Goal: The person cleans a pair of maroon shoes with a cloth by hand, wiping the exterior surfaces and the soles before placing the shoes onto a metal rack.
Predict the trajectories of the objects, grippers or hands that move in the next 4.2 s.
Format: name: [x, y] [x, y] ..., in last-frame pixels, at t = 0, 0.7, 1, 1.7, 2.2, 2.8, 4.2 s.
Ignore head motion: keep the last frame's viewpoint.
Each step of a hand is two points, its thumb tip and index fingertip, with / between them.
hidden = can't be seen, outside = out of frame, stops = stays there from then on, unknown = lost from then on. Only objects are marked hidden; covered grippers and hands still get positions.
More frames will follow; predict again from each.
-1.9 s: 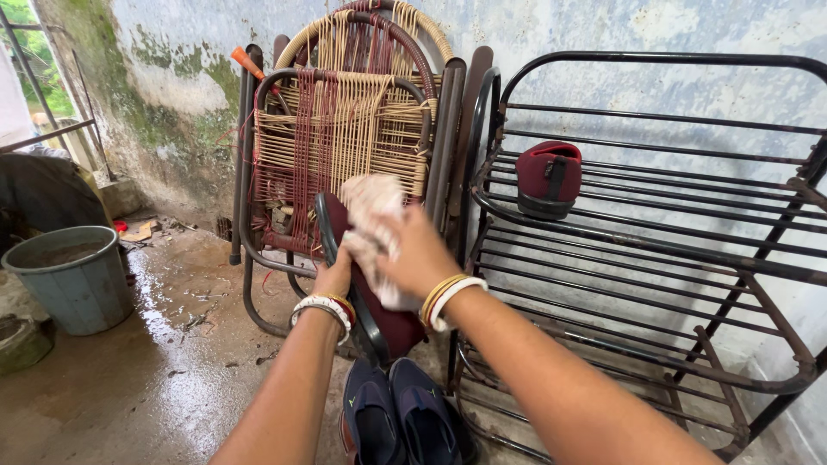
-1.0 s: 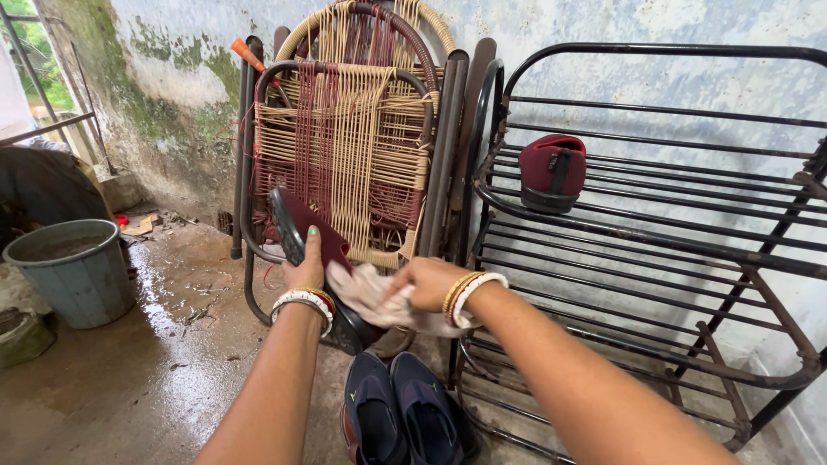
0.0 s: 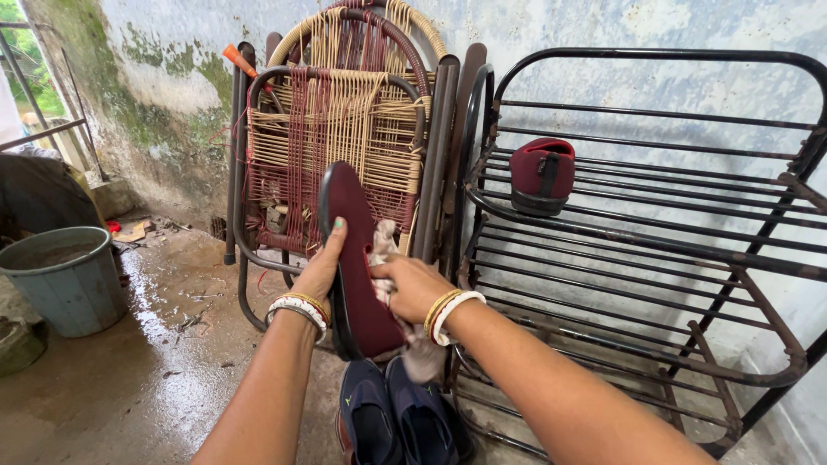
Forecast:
maroon slip-on shoe: [354, 262] [349, 269] [330, 258] [358, 271] [347, 271] [345, 263] [298, 267]
pale striped cloth: [403, 304] [396, 213] [377, 333] [396, 281] [396, 297] [409, 315] [433, 314]
left hand: [342, 219]/[363, 238] [334, 234]/[326, 248] [320, 234]/[307, 243] [344, 230]/[367, 242] [333, 236]/[344, 237] [325, 235]/[335, 226] [268, 218]/[265, 222]
right hand: [391, 291]/[373, 272] [411, 243]/[390, 206] [388, 318]/[357, 312] [396, 256]/[370, 204] [392, 288]/[376, 240] [395, 249]/[373, 215] [424, 288]/[407, 269]

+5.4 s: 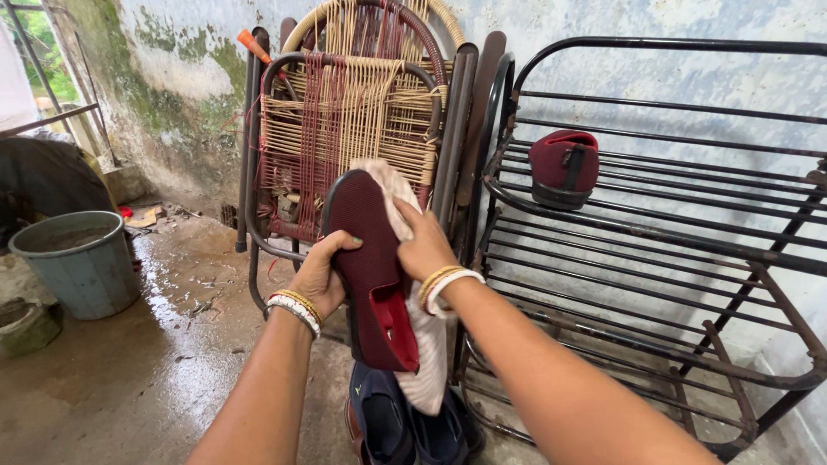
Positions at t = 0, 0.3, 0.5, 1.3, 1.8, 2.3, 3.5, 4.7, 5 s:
maroon slip-on shoe: [370, 269] [358, 257] [344, 253] [313, 254] [342, 270] [337, 261] [363, 270] [371, 279] [363, 266]
pale striped cloth: [421, 304] [423, 368] [457, 392] [365, 324] [391, 211] [437, 318] [427, 310] [382, 192] [450, 378]
left hand: [355, 242]/[368, 231] [338, 231]/[347, 219] [323, 225]/[329, 212] [292, 213]/[270, 229] [328, 221]/[317, 224] [319, 216]/[315, 213] [336, 226]/[347, 217] [350, 224]/[343, 217] [330, 212]/[325, 204]
right hand: [413, 247]/[396, 196] [422, 296]/[399, 263] [421, 321]/[404, 300] [397, 334]/[363, 325] [401, 244]/[388, 193] [420, 305]/[413, 299] [433, 254]/[430, 229] [401, 237]/[386, 182] [430, 330]/[416, 299]

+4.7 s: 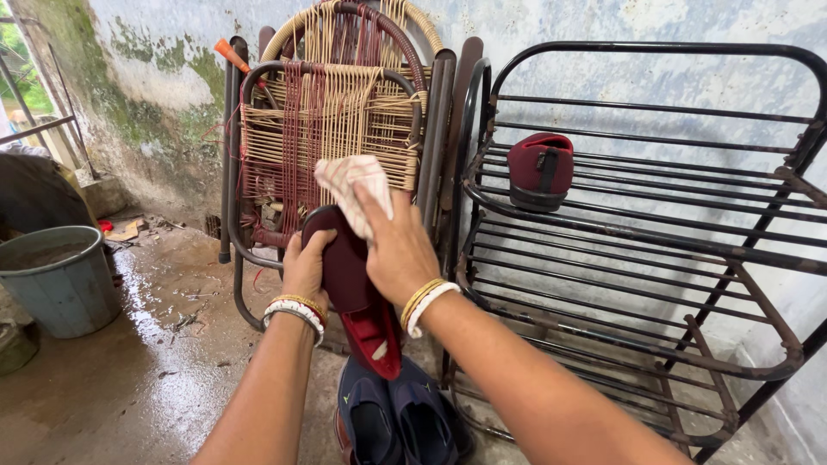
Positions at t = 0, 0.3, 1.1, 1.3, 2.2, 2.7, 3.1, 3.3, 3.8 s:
maroon slip-on shoe: [354, 284] [344, 272] [344, 286] [354, 305] [335, 287] [354, 290] [342, 297] [338, 299] [362, 283]
pale striped cloth: [360, 196] [435, 381] [445, 372] [410, 331] [436, 375] [413, 316] [375, 246] [343, 255] [412, 358]
left hand: [331, 230]/[324, 223] [309, 218]/[304, 211] [311, 233]/[311, 226] [331, 246]/[340, 241] [314, 222]/[298, 214] [323, 238]/[331, 210] [315, 233]/[304, 217] [311, 229]/[300, 216] [329, 208]/[337, 216]
right hand: [381, 241]/[364, 187] [416, 333]/[401, 302] [426, 317]/[408, 287] [403, 277]/[405, 237] [411, 325]/[395, 302] [405, 294]/[384, 259] [384, 267]/[371, 223] [345, 293]/[342, 239] [381, 271]/[394, 242]

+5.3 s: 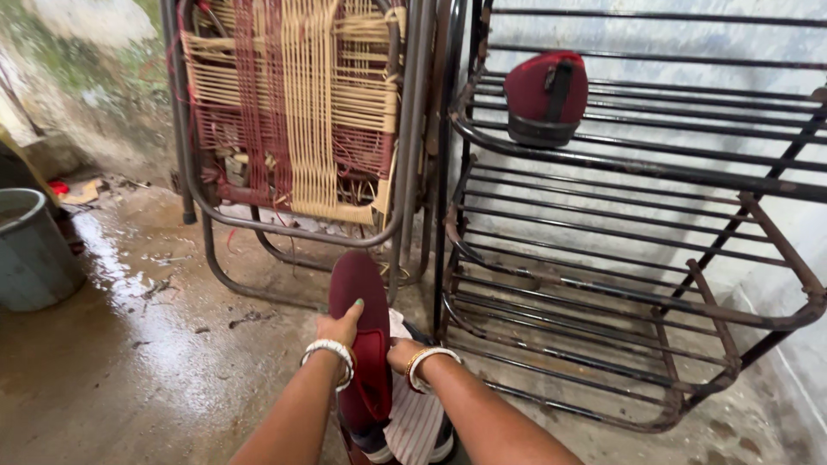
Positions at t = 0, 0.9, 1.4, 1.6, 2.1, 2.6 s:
maroon slip-on shoe: [364, 333] [412, 240] [519, 167] [579, 130] [659, 77] [621, 108]
pale striped cloth: [412, 400] [470, 411] [470, 411] [470, 411] [470, 411] hidden
left hand: [360, 302]/[328, 320] [395, 210]/[380, 210] [507, 114]/[483, 118] [578, 65]/[534, 83] [595, 17]/[557, 55] [585, 91]/[560, 65]
right hand: [390, 352]/[388, 345] [442, 241]/[459, 190] [565, 165]/[596, 90] [632, 126]/[665, 46] [740, 37]/[725, 25] [675, 61]/[702, 74]

